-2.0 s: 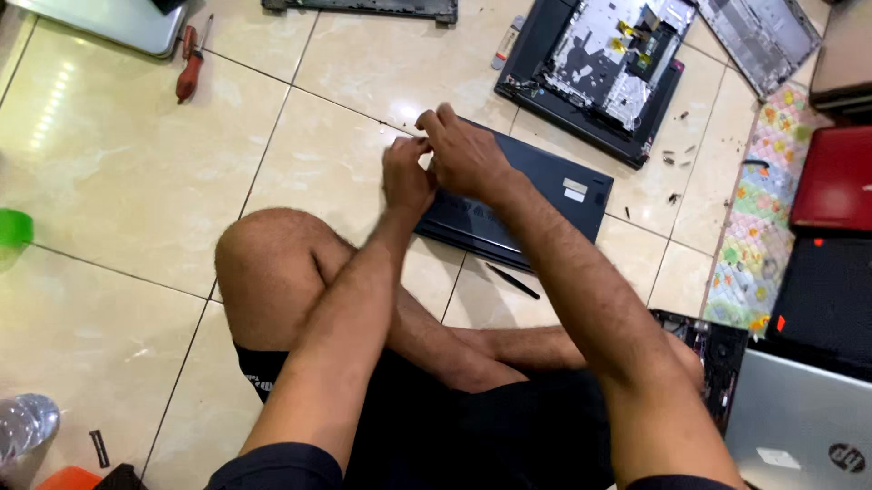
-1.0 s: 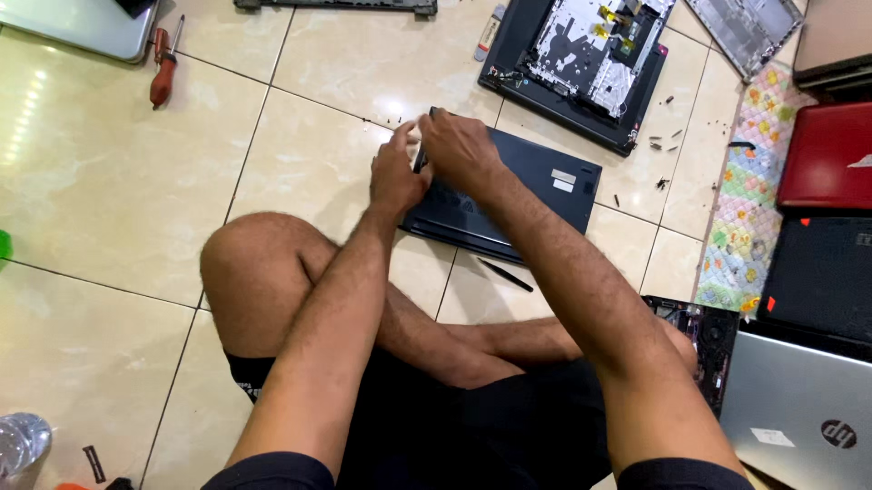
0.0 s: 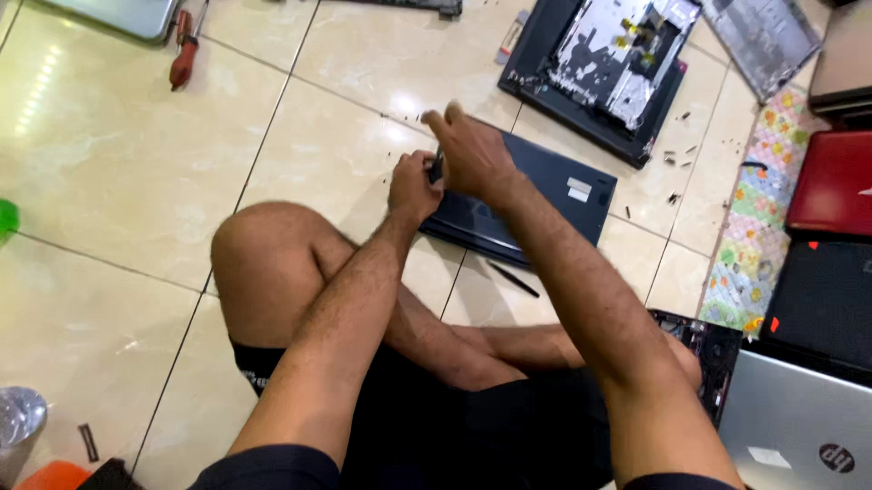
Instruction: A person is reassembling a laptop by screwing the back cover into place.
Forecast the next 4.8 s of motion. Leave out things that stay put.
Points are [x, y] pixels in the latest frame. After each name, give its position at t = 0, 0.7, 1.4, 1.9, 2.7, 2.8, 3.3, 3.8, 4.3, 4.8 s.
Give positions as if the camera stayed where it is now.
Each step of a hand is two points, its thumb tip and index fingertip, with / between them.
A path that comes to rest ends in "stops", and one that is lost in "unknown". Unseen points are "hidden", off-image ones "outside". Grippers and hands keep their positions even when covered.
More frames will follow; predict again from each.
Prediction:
black and silver precision screwdriver: [436, 166] [469, 148] [642, 239] [642, 239] [641, 240] [641, 240] [640, 238] [641, 233] [624, 227] [628, 230]
left hand: [440, 182]/[430, 159] [447, 183]/[431, 160] [447, 181]/[437, 151] [446, 177]/[436, 151] [446, 177]/[437, 151] [446, 177]/[436, 151] [446, 177]/[436, 152] [444, 175]/[435, 151] [447, 176]/[437, 149] [512, 224]/[519, 188]
right hand: [450, 151]/[431, 126] [476, 158]/[469, 150] [644, 236]/[648, 234] [648, 235]/[649, 234] [644, 234]/[647, 234] [643, 235]/[645, 236] [644, 234]/[646, 234] [643, 230]/[646, 228] [630, 217]/[630, 215] [626, 224]/[627, 219]

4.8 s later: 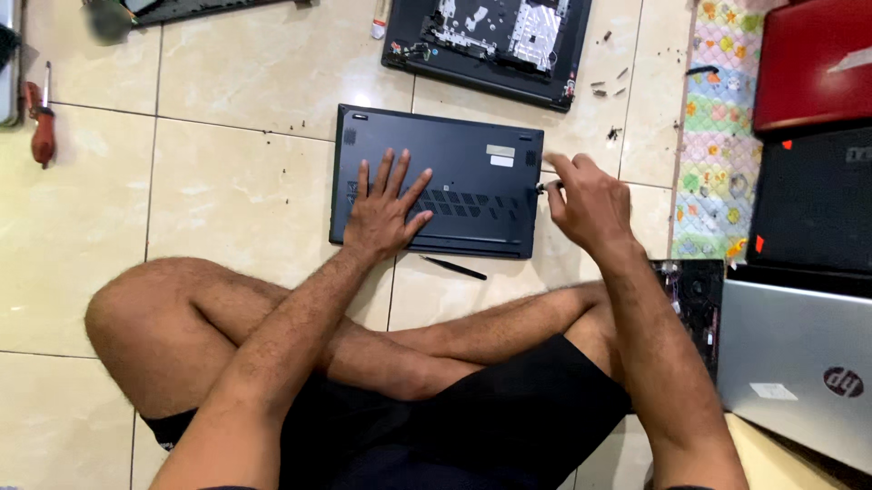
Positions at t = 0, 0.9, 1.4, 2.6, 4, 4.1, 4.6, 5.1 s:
black and silver precision screwdriver: [553, 185] [558, 201] [559, 199] [562, 203] [480, 211] [475, 203] [414, 74] [400, 71]
tiny screw: hidden hidden hidden [437, 258] [432, 220] [429, 215] [395, 117] [394, 121]
left hand: [433, 208]/[429, 168] [400, 202]/[404, 169] [281, 176]/[282, 173] [447, 264]/[444, 254] [430, 217]/[428, 217] [427, 214]/[421, 216] [402, 133]/[397, 128] [398, 140]/[397, 131]
right hand: [549, 180]/[550, 172] [552, 186]/[557, 179] [554, 198]/[559, 183] [561, 210]/[563, 198] [487, 207]/[485, 201] [475, 203]/[474, 197] [417, 66]/[416, 33] [400, 68]/[388, 37]

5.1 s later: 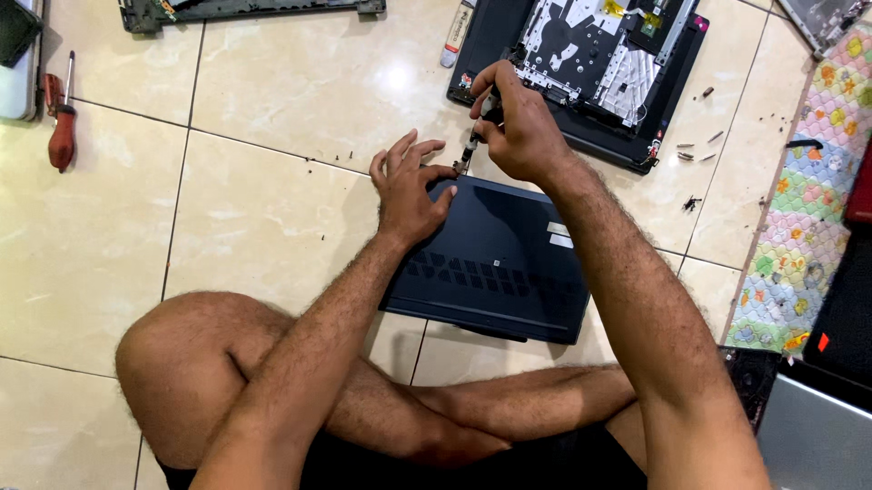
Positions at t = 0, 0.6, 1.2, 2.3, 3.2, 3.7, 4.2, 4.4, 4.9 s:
black and silver precision screwdriver: [478, 128] [475, 134] [474, 144] [468, 163] [476, 158] [597, 213] [624, 241] [624, 243] [614, 242]
tiny screw: hidden hidden hidden hidden hidden [521, 219] [533, 240] stops
left hand: [456, 189]/[456, 180] [456, 189]/[452, 171] [457, 192]/[451, 168] [388, 137]/[390, 126] [384, 169]/[376, 167] [515, 220]/[515, 214] [533, 245]/[530, 235] stops
right hand: [477, 123]/[472, 91] [461, 126]/[463, 114] [455, 136]/[468, 130] [458, 146]/[456, 131] [473, 161]/[465, 135] [598, 213]/[627, 189] [631, 237]/[667, 227] [627, 239]/[661, 229] [613, 240]/[647, 230]

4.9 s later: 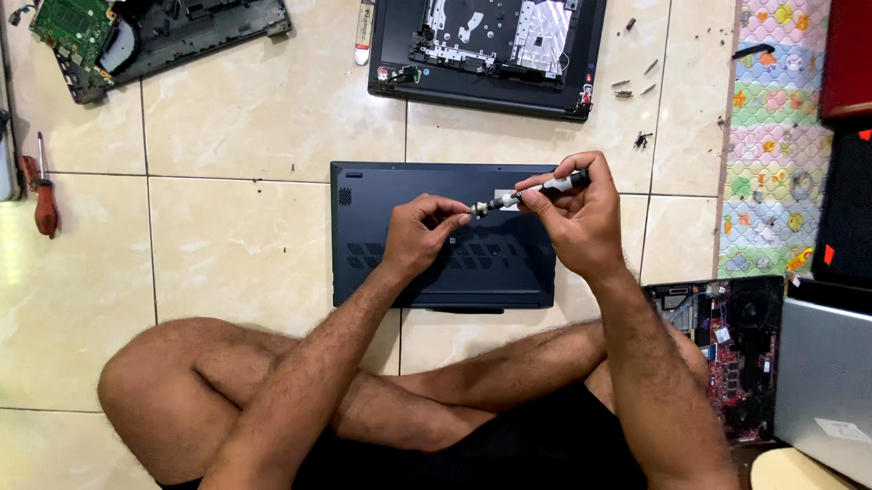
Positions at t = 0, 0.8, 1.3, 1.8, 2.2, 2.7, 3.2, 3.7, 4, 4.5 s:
black and silver precision screwdriver: [533, 192] [546, 182] [531, 125] [514, 128] [513, 136] [517, 137] [519, 140] [520, 140] [525, 139] [504, 164]
tiny screw: [470, 212] [489, 202] [504, 167] [500, 170] [501, 171] [500, 169] [502, 169] [503, 168] [501, 172] hidden
left hand: [469, 214]/[465, 208] [487, 202]/[484, 197] [498, 183]/[500, 170] [499, 183]/[499, 169] [501, 183]/[494, 160] [506, 176]/[495, 161] [501, 183]/[494, 158] [501, 180]/[493, 157] [498, 187]/[493, 163] [491, 194]/[485, 173]
right hand: [530, 189]/[561, 173] [542, 178]/[569, 163] [525, 125]/[535, 101] [505, 125]/[515, 104] [505, 116]/[516, 113] [505, 138]/[499, 111] [517, 134]/[501, 112] [505, 124]/[515, 121] [512, 142]/[502, 116] [502, 160]/[501, 147]

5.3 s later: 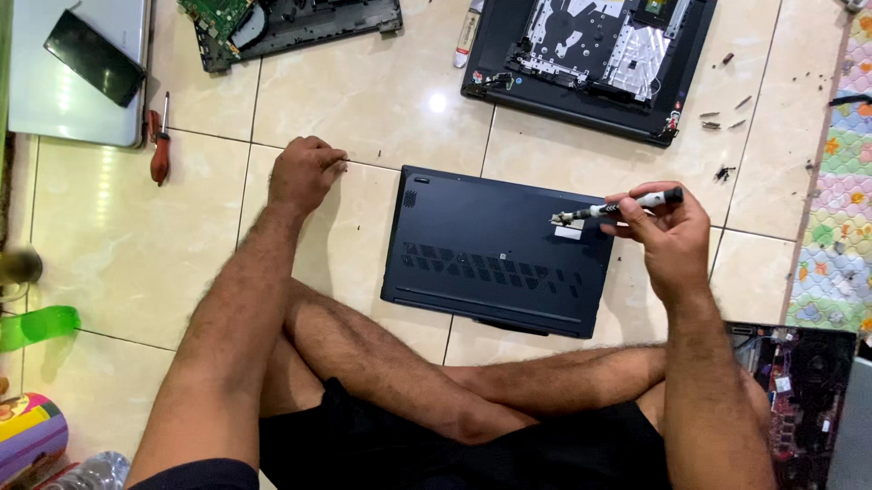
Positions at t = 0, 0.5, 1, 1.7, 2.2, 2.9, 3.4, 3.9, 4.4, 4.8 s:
black and silver precision screwdriver: [616, 208] [623, 210] [626, 199] [693, 198] [689, 191] [676, 182] [672, 186] [677, 179] [663, 191] [652, 201]
tiny screw: hidden hidden hidden [606, 203] [630, 213] [623, 212] hidden hidden hidden hidden
left hand: [345, 168]/[345, 158] [339, 162]/[331, 163] [493, 187]/[483, 189] [599, 198]/[600, 203] [613, 217]/[608, 214] [604, 219]/[608, 207] [631, 208]/[639, 174] [630, 194]/[677, 144] [608, 232]/[615, 160] [592, 253]/[593, 205]
right hand: [622, 204]/[631, 198] [635, 199]/[645, 197] [643, 191]/[682, 170] [706, 191]/[744, 179] [681, 184]/[710, 166] [670, 185]/[680, 169] [656, 176]/[685, 173] [667, 190]/[679, 159] [654, 192]/[659, 167] [654, 184]/[656, 178]

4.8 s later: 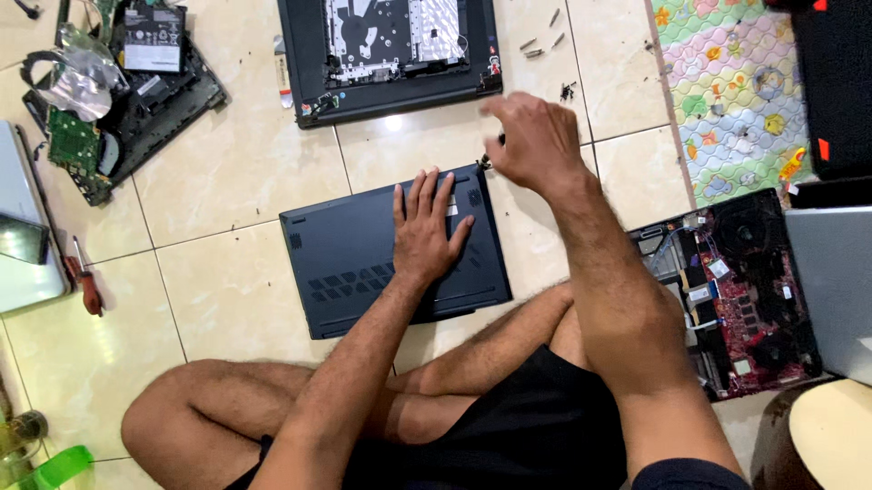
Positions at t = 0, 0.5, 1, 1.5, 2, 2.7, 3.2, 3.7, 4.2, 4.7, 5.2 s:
black and silver precision screwdriver: [496, 147] [495, 146] [504, 144] [480, 148] [387, 167] [225, 198] [186, 197] [196, 197] [204, 194] [178, 195] [212, 208]
tiny screw: hidden hidden hidden hidden hidden [214, 228] [203, 225] [209, 225] [206, 221] [186, 246] [235, 240]
left hand: [474, 216]/[453, 173] [475, 216]/[455, 175] [345, 187]/[339, 171] [249, 239]/[242, 236] [232, 212]/[245, 225] [208, 228]/[218, 228] [194, 224]/[206, 227] [201, 221]/[211, 224] [196, 219]/[210, 222] [207, 223]/[242, 225] [222, 246]/[236, 210]
right hand: [486, 132]/[490, 124] [491, 149]/[475, 103] [497, 150]/[495, 131] [475, 142]/[483, 138] [380, 176]/[388, 152] [222, 188]/[238, 162] [186, 185]/[181, 163] [196, 187]/[194, 166] [200, 183]/[208, 164] [177, 184]/[155, 167] [217, 205]/[193, 199]

